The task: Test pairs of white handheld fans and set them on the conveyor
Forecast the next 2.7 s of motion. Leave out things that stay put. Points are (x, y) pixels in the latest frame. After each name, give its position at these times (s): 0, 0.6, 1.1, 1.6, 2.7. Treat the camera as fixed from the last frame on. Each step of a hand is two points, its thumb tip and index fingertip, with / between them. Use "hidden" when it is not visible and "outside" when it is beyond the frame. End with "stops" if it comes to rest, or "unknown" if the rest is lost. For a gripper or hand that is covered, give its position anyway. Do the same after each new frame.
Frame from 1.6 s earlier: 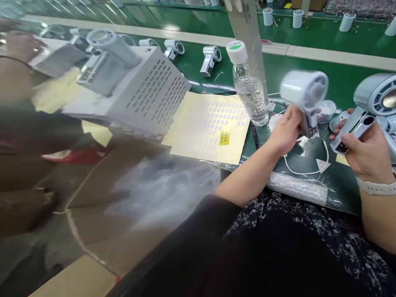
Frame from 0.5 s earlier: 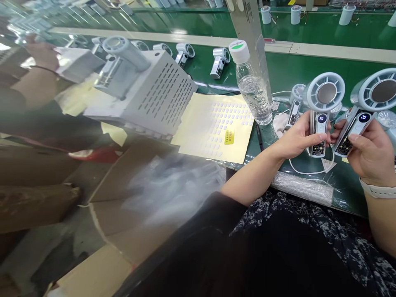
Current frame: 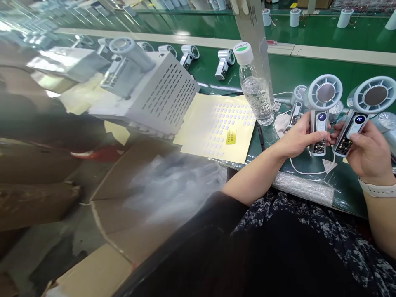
white handheld fan: (322, 110) (324, 114) (323, 114) (322, 115) (321, 119)
white handheld fan: (363, 111) (363, 114) (364, 115) (360, 118) (362, 127)
left hand: (335, 133)/(326, 123) (334, 129)/(324, 125) (333, 131)/(325, 122) (319, 112)/(319, 115) (319, 119)/(323, 114)
right hand: (346, 134)/(347, 125) (344, 132)/(346, 127) (346, 133)/(348, 128) (374, 113)/(345, 121) (371, 124)/(352, 128)

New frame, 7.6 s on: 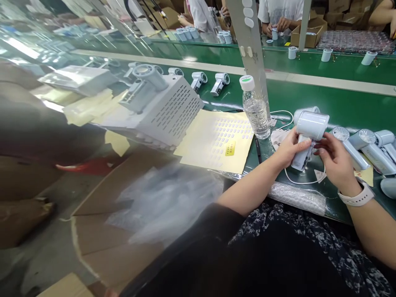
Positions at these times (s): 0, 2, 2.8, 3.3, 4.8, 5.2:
white handheld fan: (307, 120) (304, 115) (345, 127) (341, 128) (339, 132) (341, 132)
white handheld fan: (308, 137) (285, 124) (306, 124) stops
left hand: (314, 141)/(314, 135) (265, 113)/(299, 123) (320, 147)/(314, 129) (318, 142)/(315, 132) (317, 138)/(309, 133) (320, 143)/(310, 132)
right hand: (321, 146)/(318, 134) (315, 156)/(319, 171) (336, 151)/(333, 146) (330, 150)/(331, 143) (331, 144)/(331, 146) (334, 144)/(331, 144)

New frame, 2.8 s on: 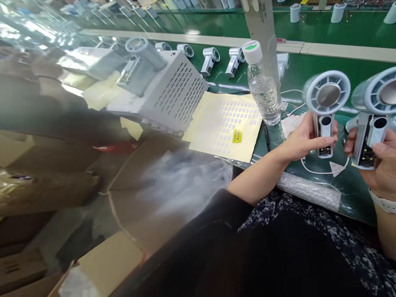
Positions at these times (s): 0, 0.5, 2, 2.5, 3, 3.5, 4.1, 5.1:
white handheld fan: (375, 114) (369, 114) (364, 120) (366, 119) (369, 119) (369, 125) (370, 133) (373, 130)
white handheld fan: (325, 109) (325, 108) (326, 110) (325, 110) (325, 112) (335, 115) (325, 120) (343, 122)
left hand: (342, 139)/(333, 115) (340, 132)/(333, 119) (337, 127)/(326, 120) (341, 133)/(326, 119) (338, 123)/(323, 116) (329, 121)/(324, 118) (329, 118)/(331, 123) (338, 134)/(325, 125)
right hand: (359, 143)/(356, 136) (352, 141)/(352, 133) (352, 134)/(350, 136) (356, 134)/(351, 133) (383, 120)/(353, 132) unknown

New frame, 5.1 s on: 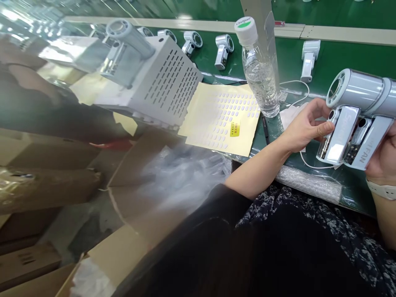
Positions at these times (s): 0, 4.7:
left hand: (341, 124)/(326, 115) (332, 86)/(335, 96)
right hand: (375, 122)/(374, 111) (336, 109)/(350, 101)

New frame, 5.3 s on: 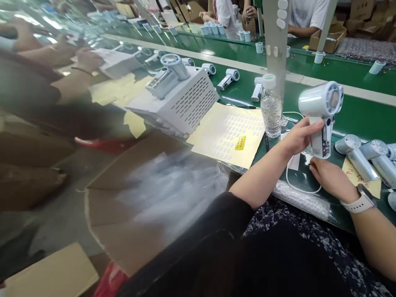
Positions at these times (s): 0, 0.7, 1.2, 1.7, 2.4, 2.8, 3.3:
white handheld fan: (318, 114) (308, 120) (310, 124) (303, 121) (325, 125) (328, 124) (329, 128)
white handheld fan: (333, 116) (323, 116) (326, 115) (319, 113) (366, 135) (360, 134) (362, 136)
left hand: (326, 122)/(327, 123) (301, 105)/(315, 133) (297, 111)/(318, 133) (293, 106)/(319, 122) (336, 146)/(326, 132) (337, 149)/(329, 134) (336, 154)/(329, 135)
right hand: (313, 168)/(311, 169) (314, 159)/(314, 172) (321, 155)/(324, 170) unknown

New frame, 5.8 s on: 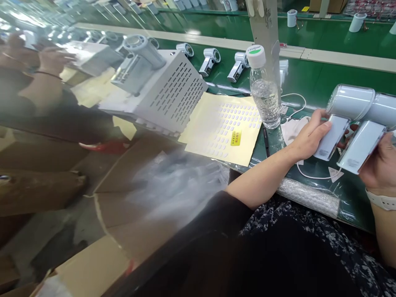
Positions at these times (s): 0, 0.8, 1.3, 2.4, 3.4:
white handheld fan: (342, 117) (328, 118) (306, 101) (341, 125) (344, 132)
white handheld fan: (372, 128) (368, 128) (345, 136) (380, 137) (375, 143)
left hand: (342, 121)/(331, 119) (336, 121)/(336, 130) (301, 89)/(318, 103) (344, 141)/(333, 114) (350, 139)/(331, 119)
right hand: (390, 127)/(358, 128) (360, 143)/(353, 134) (329, 153)/(338, 144) outside/(376, 135) (374, 142)/(369, 139)

